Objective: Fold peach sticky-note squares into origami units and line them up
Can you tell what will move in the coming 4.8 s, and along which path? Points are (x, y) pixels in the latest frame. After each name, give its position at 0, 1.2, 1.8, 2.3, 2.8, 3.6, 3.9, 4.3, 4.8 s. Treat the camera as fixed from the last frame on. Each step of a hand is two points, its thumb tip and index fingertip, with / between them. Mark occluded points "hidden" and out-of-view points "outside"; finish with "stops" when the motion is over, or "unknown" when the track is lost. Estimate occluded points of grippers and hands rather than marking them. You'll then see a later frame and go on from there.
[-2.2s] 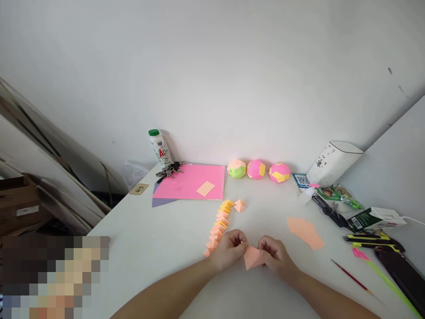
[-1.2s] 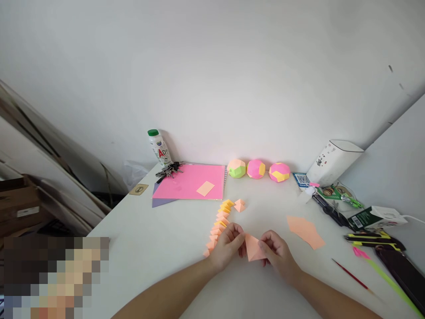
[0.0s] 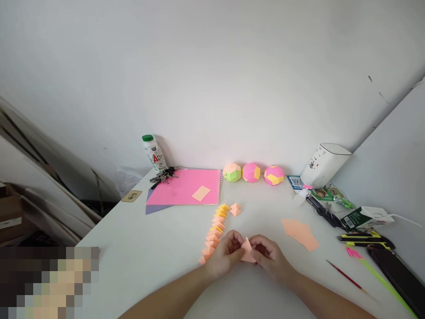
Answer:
left hand: (249, 248)/(242, 246) (249, 250)/(251, 240) (251, 255)/(252, 243) (249, 248)/(249, 242) (248, 249)/(247, 250) (250, 247)/(246, 252) (249, 247)/(246, 252) (249, 249)/(253, 252) (249, 250)/(254, 253)
right hand: (251, 250)/(249, 251) (252, 249)/(250, 250) (251, 250)/(249, 252) (250, 255)/(247, 250) (252, 251)/(247, 253) (250, 250)/(251, 253) (253, 247)/(256, 253) (252, 249)/(251, 254) (252, 249)/(257, 256)

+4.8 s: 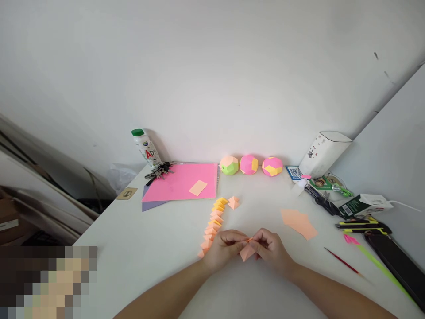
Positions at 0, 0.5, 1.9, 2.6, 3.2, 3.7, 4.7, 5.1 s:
left hand: (247, 242)/(253, 245) (248, 242)/(252, 245) (246, 243)/(247, 249) (248, 242)/(243, 248) (249, 242)/(234, 251) (249, 240)/(243, 247) (247, 241)/(248, 235) (247, 241)/(248, 236)
right hand: (250, 241)/(255, 247) (250, 241)/(249, 242) (249, 244)/(253, 251) (248, 244)/(255, 251) (249, 245)/(258, 251) (249, 245)/(256, 251) (251, 237)/(248, 239) (251, 239)/(247, 240)

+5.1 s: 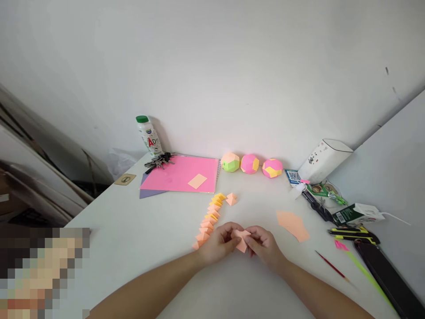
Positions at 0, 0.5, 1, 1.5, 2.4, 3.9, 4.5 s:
left hand: (243, 238)/(243, 233) (242, 237)/(243, 233) (242, 238)/(243, 233) (244, 237)/(243, 237) (243, 238)/(246, 241) (242, 243)/(239, 249) (240, 237)/(225, 249)
right hand: (246, 236)/(242, 237) (246, 235)/(243, 235) (246, 237)/(242, 236) (245, 239)/(241, 239) (244, 239)/(244, 239) (244, 246)/(248, 252) (247, 244)/(250, 253)

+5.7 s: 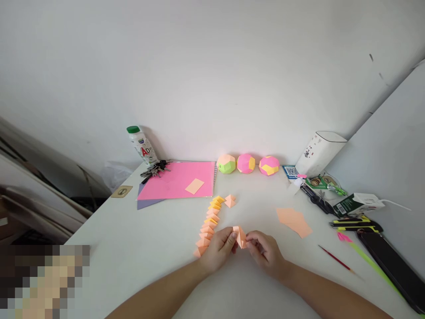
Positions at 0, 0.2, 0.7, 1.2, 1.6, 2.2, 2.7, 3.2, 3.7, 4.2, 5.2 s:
peach folded sticky note: (240, 237) (240, 237) (240, 236) (240, 237) (241, 237) (241, 235) (241, 235) (241, 236) (242, 238) (242, 238) (240, 250)
left hand: (237, 230)/(235, 247) (237, 231)/(235, 248) (237, 231)/(235, 248) (237, 231)/(235, 248) (239, 233)/(234, 249) (238, 233)/(237, 224) (238, 234)/(234, 236) (239, 240)/(232, 241) (239, 240)/(235, 241) (240, 236)/(240, 231) (243, 238)/(240, 245)
right hand: (249, 243)/(248, 246) (244, 249)/(245, 244) (246, 248)/(246, 247) (247, 246)/(246, 249) (251, 242)/(248, 244) (247, 240)/(245, 241) (248, 238)/(244, 239) (249, 236)/(244, 238) (249, 236)/(244, 237) (249, 237)/(245, 239) (249, 254)/(238, 258)

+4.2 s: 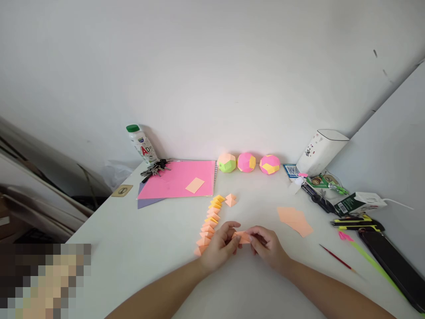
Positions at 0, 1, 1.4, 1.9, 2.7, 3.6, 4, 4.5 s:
peach folded sticky note: (243, 237) (241, 249) (241, 240) (243, 241) (244, 241) (246, 240) stops
left hand: (241, 235)/(240, 230) (244, 237)/(241, 244) (242, 238)/(243, 230) (242, 244)/(247, 232) (246, 242)/(242, 251) (246, 241)/(242, 251) (246, 241)/(242, 250) (244, 235)/(245, 248)
right hand: (250, 236)/(245, 238) (250, 253)/(239, 257) (249, 245)/(242, 248) (247, 242)/(248, 246) (245, 241)/(249, 246) (250, 246)/(252, 250) (251, 246)/(253, 250) (249, 240)/(253, 241)

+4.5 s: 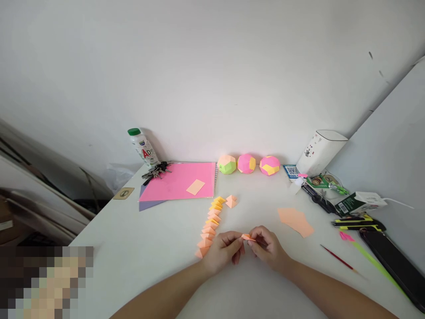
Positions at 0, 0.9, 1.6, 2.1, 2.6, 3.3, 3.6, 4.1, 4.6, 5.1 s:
left hand: (245, 236)/(245, 249) (243, 231)/(240, 245) (246, 244)/(248, 235) (245, 250)/(250, 234) (243, 247)/(247, 235) (247, 242)/(238, 245) (245, 234)/(239, 240) (244, 242)/(246, 234) (246, 253)/(249, 232) (243, 244)/(246, 232)
right hand: (250, 241)/(253, 242) (247, 247)/(245, 254) (250, 241)/(252, 242) (249, 250)/(251, 253) (252, 246)/(251, 242) (251, 248)/(247, 240) (249, 247)/(244, 252) (247, 246)/(243, 253) (246, 247)/(247, 252) (247, 245)/(250, 243)

